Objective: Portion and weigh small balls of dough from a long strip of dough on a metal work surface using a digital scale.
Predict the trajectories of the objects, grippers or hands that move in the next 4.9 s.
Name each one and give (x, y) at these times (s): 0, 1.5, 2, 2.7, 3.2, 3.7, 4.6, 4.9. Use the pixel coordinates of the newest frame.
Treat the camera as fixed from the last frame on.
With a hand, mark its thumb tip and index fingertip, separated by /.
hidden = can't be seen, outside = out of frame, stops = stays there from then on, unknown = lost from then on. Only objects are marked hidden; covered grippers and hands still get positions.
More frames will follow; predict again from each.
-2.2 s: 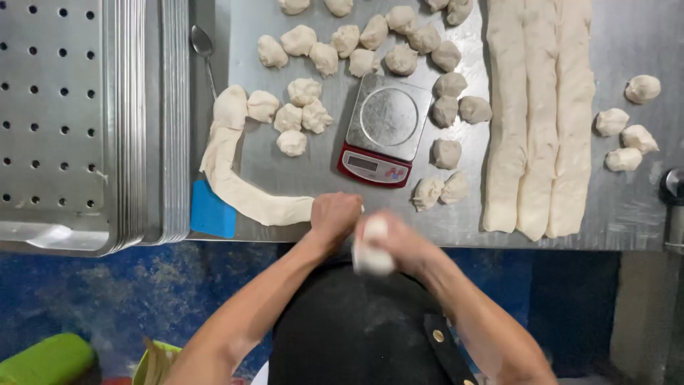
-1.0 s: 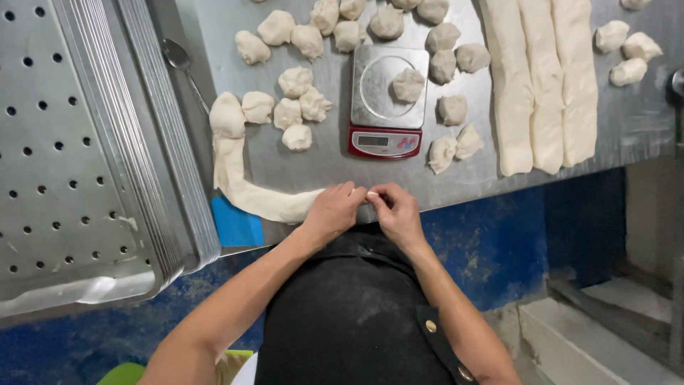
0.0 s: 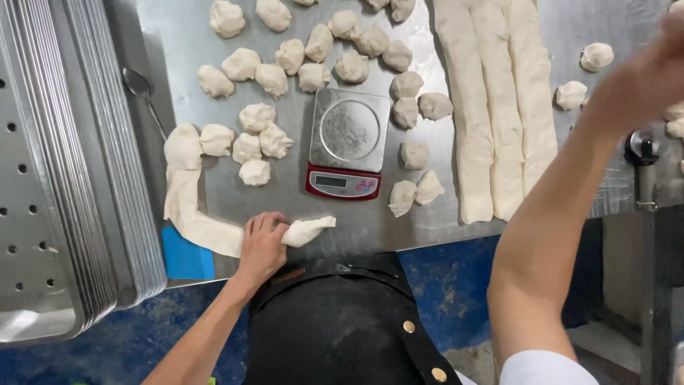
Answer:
long dough strip: (195, 225) (188, 236) (180, 233) (175, 229) (186, 233) (186, 233) (176, 242) (212, 210)
dough ball: hidden (348, 268) (319, 131) (319, 131) (337, 116) hidden hidden hidden
left hand: (278, 242)/(285, 227) (329, 219)/(320, 223) (302, 233)/(300, 222) (325, 230)/(321, 209) (246, 227)/(225, 208) (205, 260)/(159, 252) (189, 267)/(162, 253) (195, 265)/(167, 250)
right hand: (669, 38)/(653, 27) (329, 320)/(331, 253) (310, 230)/(311, 224) (333, 171)/(334, 158) (336, 120)/(354, 91) unknown

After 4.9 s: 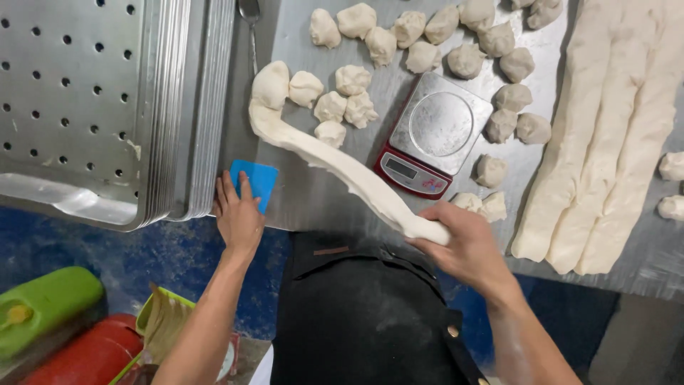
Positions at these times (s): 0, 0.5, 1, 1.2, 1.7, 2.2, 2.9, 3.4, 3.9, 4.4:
long dough strip: (333, 163) (326, 158) (336, 159) (318, 149) (291, 149) (297, 150) (307, 148) (326, 143) stops
dough ball: hidden hidden hidden (397, 223) (382, 331) (438, 138) (438, 138) (493, 135) outside hidden
dough ball: (330, 133) (330, 133) (330, 133) (330, 133) (330, 133) (330, 133) (330, 133) (330, 133) (385, 155) hidden
left hand: (262, 198)/(244, 173) (394, 237)/(404, 215) (402, 242)/(396, 219) (385, 250)/(384, 236) (379, 213)/(376, 214) (371, 213)/(372, 201) (399, 227)/(403, 211) (368, 173)/(358, 150) (383, 163)/(380, 149) (323, 36)/(314, 13)
right hand: (405, 239)/(412, 222) (415, 236)/(419, 212) (421, 208)/(419, 198) (385, 218)/(389, 208) (385, 324)/(382, 317) (388, 209)/(393, 190) (482, 166)/(481, 153) (521, 127)/(505, 137) outside (389, 198)/(390, 182)

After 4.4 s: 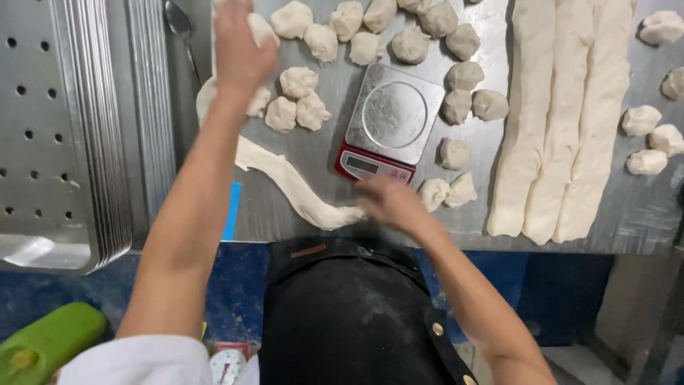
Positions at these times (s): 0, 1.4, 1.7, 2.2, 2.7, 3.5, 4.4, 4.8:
long dough strip: (273, 166) (249, 155) (239, 160) (247, 160) (258, 163) (283, 163) (266, 164) (311, 218)
dough ball: hidden (394, 116) (393, 118) (393, 118) (397, 121) (640, 227) stops
dough ball: (258, 102) (258, 102) (258, 102) (258, 102) (258, 102) (278, 74) (240, 63) (240, 63)
left hand: (272, 45)/(258, 22) (344, 213)/(348, 198) (340, 211)/(343, 198) (359, 222)/(359, 217) (348, 229)/(359, 196) (275, 84)/(268, 72) (206, 158)/(205, 135) (331, 248)/(333, 218)
right hand: (364, 200)/(364, 183) (382, 169)/(394, 145) (348, 214)/(349, 198) (375, 220)/(376, 219) (385, 134)/(401, 104) (602, 228)/(607, 224) (327, 185)/(323, 175) (321, 208)/(331, 204)

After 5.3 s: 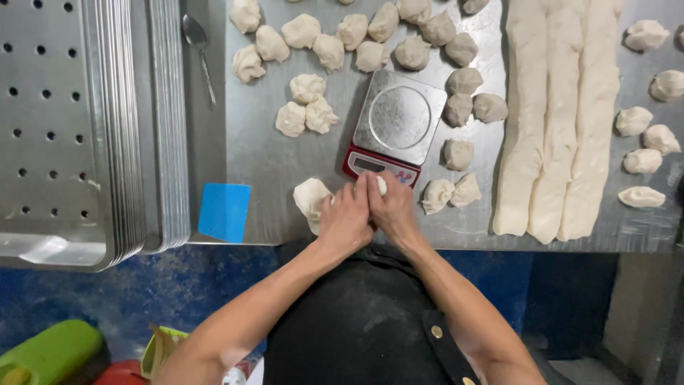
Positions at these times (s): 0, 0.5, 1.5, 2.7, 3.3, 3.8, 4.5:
long dough strip: (313, 200) (317, 197) (336, 199) (360, 208) stops
dough ball: (379, 186) (466, 213) (415, 117) (415, 117) (415, 117) (404, 121) (417, 119)
left hand: (370, 216)/(363, 177) (381, 203)/(370, 198) (392, 219)/(390, 199) (442, 127)/(442, 112) (436, 156)/(434, 168) (383, 152)/(383, 158) (404, 150)/(402, 162)
right hand: (366, 177)/(368, 181) (421, 242)/(441, 191) (405, 198)/(404, 191) (457, 148)/(454, 125) (440, 160)/(444, 153) (397, 150)/(417, 120) (429, 172)/(428, 170)

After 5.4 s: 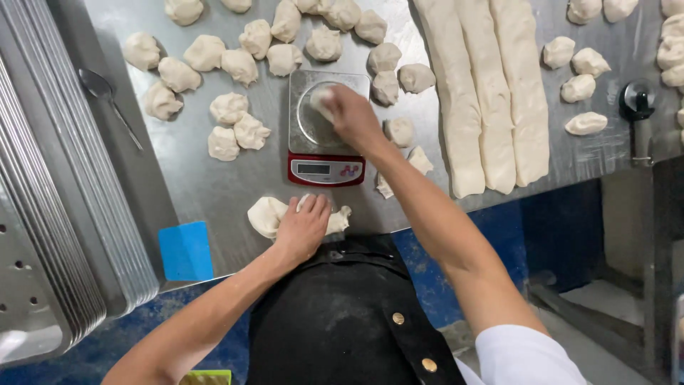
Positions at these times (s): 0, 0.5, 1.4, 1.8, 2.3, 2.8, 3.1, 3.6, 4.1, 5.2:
long dough strip: (280, 217) (293, 204) (258, 226) (257, 227) (266, 218) (266, 223) (266, 225) (264, 221) (266, 229) (239, 215)
dough ball: (323, 99) (412, 83) (625, 42) stops
dough ball: hidden hidden (343, 193) (343, 365) (328, 130) (328, 130) (330, 130) (331, 128) (327, 137) (330, 128)
left hand: (318, 236)/(323, 206) (306, 208)/(314, 214) (323, 234)/(314, 193) (320, 210)/(315, 208) (313, 219)/(313, 205) (329, 218)/(323, 217) (312, 218)/(297, 177) (323, 222)/(321, 203) (323, 223)/(319, 206) (187, 192)/(173, 184)

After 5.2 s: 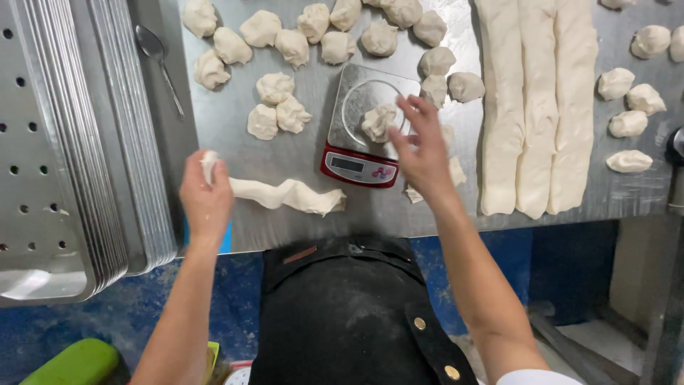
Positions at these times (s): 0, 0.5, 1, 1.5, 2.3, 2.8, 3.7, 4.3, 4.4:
long dough strip: (269, 194) (256, 183) (262, 174) (275, 191) (266, 194) (270, 188) (269, 188) (288, 185) (288, 191)
dough ball: (379, 123) (518, 100) outside stops
dough ball: hidden hidden hidden (378, 191) (476, 255) (380, 126) (380, 126) outside (626, 147)
left hand: (224, 163)/(212, 153) (300, 225)/(305, 183) (310, 197)/(317, 187) (364, 219)/(361, 202) (356, 212)/(349, 209) (343, 211)/(342, 193) (367, 219)/(359, 178) (304, 212)/(318, 186) (305, 212)/(318, 187)
right hand: (397, 127)/(402, 98) (518, 100)/(524, 91) (471, 136)/(466, 123) (355, 195)/(357, 181) (441, 283)/(434, 246) (352, 206)/(354, 200) (390, 139)/(421, 85) (645, 148)/outside (543, 158)/(568, 151)

